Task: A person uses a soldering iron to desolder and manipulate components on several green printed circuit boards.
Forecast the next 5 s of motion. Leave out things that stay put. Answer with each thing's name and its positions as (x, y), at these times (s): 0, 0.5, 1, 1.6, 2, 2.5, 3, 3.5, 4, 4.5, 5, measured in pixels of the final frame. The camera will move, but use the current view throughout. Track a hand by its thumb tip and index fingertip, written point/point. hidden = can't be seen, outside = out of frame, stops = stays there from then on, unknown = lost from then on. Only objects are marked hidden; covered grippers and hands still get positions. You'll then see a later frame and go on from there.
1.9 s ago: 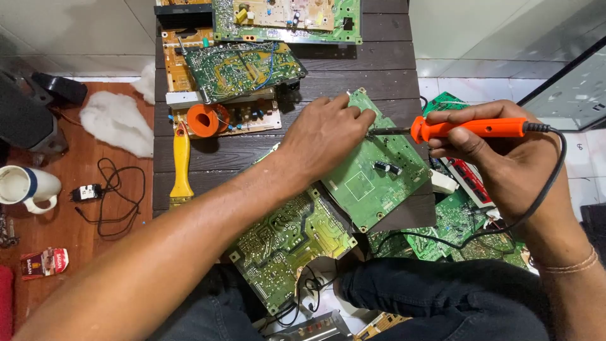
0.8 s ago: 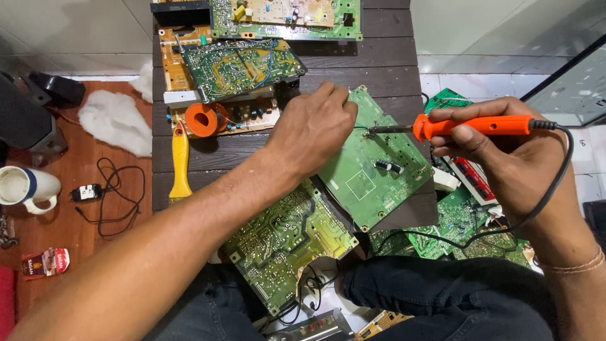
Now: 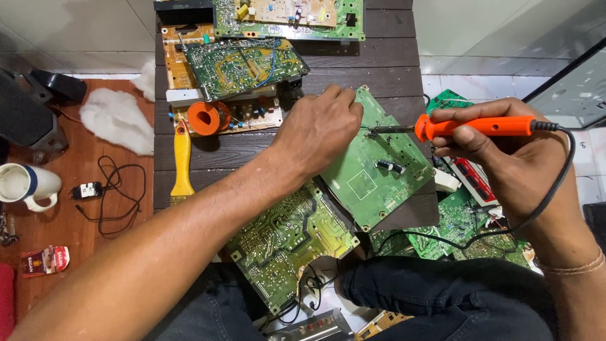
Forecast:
thin green wire: (364, 127) (365, 127) hidden hidden hidden (349, 127) (350, 126) stops
left hand: (340, 116)/(340, 119) (345, 115)/(343, 121) (349, 116)/(345, 120) (349, 118)/(348, 123) (355, 119)/(349, 123) (332, 109)/(335, 109) (323, 116)/(325, 136) (323, 117)/(326, 132) (317, 119)/(325, 126) (319, 119)/(328, 127) (321, 121)/(331, 124)

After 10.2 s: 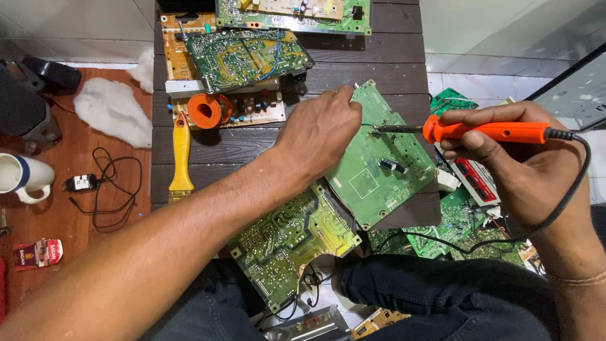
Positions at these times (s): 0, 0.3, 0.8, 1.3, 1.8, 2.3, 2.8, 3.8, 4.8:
orange soldering iron: (472, 131) (471, 131) (471, 132) (471, 132) (482, 129) (501, 123) stops
right hand: (463, 133)/(463, 117) (462, 133)/(462, 120) (464, 132)/(462, 121) (461, 131)/(461, 121) (471, 127)/(473, 118) (496, 119)/(499, 111) stops

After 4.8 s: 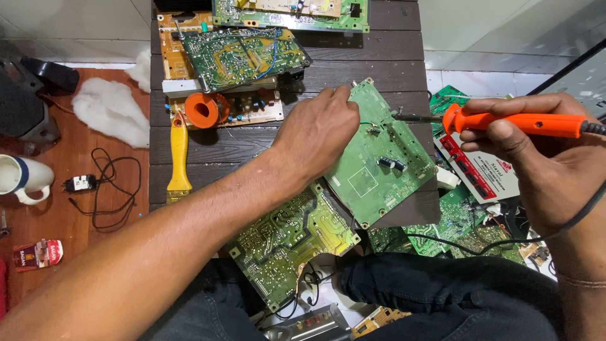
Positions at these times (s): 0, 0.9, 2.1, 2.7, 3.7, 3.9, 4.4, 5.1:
orange soldering iron: (498, 121) (501, 122) (590, 148) (602, 157) (561, 148) (551, 142) (533, 136) (564, 143)
thin green wire: (364, 123) (361, 123) (333, 122) stops
olive green notched circuit board: (291, 238) (291, 238) (291, 238) (291, 238) (291, 238) (291, 238) (281, 214) (290, 216)
left hand: (327, 119)/(334, 125) (329, 112)/(334, 116) (311, 173)/(301, 170) (332, 124)/(321, 128) (291, 147)/(270, 144) (307, 226)/(304, 166) (297, 241)/(335, 196) (273, 257)/(343, 214)
right hand: (494, 118)/(496, 109) (497, 118)/(498, 106) (580, 149)/(574, 131) (592, 160)/(586, 144) (557, 146)/(552, 128) (542, 139)/(524, 120) (523, 134)/(516, 116) (547, 145)/(548, 127)

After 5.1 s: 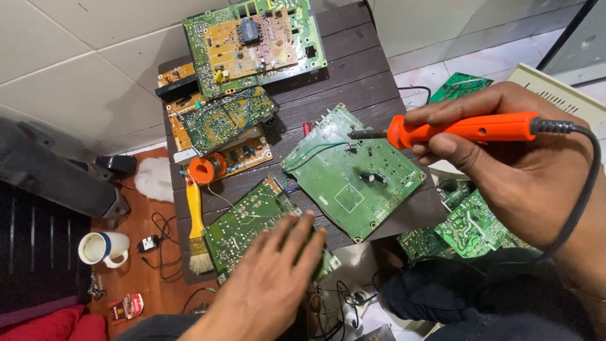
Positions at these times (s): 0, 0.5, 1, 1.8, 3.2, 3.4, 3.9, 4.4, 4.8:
orange soldering iron: (448, 130) (448, 132) (453, 131) (460, 132) (467, 138) (469, 139) (473, 143) (472, 149) (454, 152)
olive green notched circuit board: (270, 242) (274, 238) (272, 260) stops
thin black wire: hidden hidden hidden hidden hidden hidden (324, 221) (329, 230) (331, 207)
left hand: (269, 280)/(319, 231) (339, 292)/(330, 226) (286, 182)/(276, 187) (307, 191)/(293, 195) (333, 201)/(310, 204) (326, 186)/(302, 205) (319, 185)/(306, 188) (314, 227)/(312, 221) (314, 209)/(311, 214)
right hand: (430, 136)/(433, 119) (430, 139)/(430, 121) (438, 136)/(440, 122) (444, 139)/(445, 121) (454, 144)/(454, 131) (457, 147)/(458, 132) (464, 150)/(461, 133) (464, 154)/(461, 140) (442, 158)/(442, 145)

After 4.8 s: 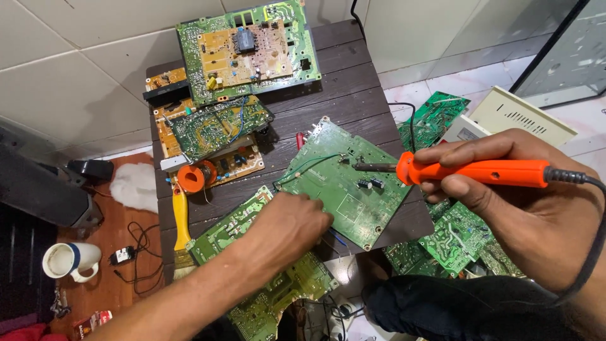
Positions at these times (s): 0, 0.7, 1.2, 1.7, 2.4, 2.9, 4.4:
orange soldering iron: (456, 170) (446, 161) (431, 149) (421, 145) (416, 141) (432, 132) (448, 137)
thin black wire: (327, 220) (332, 177) (330, 175) (327, 169) (327, 162) hidden (306, 177)
left hand: (308, 222)/(304, 227) (328, 185)/(320, 188) (317, 177)/(307, 188) (314, 177)/(312, 176) (312, 179)/(317, 168) (324, 159)/(323, 167) (321, 153)/(322, 154)
right hand: (445, 176)/(444, 163) (434, 169)/(433, 152) (419, 156)/(416, 142) (409, 152)/(408, 138) (405, 143)/(402, 130) (422, 128)/(423, 117) (441, 135)/(440, 128)

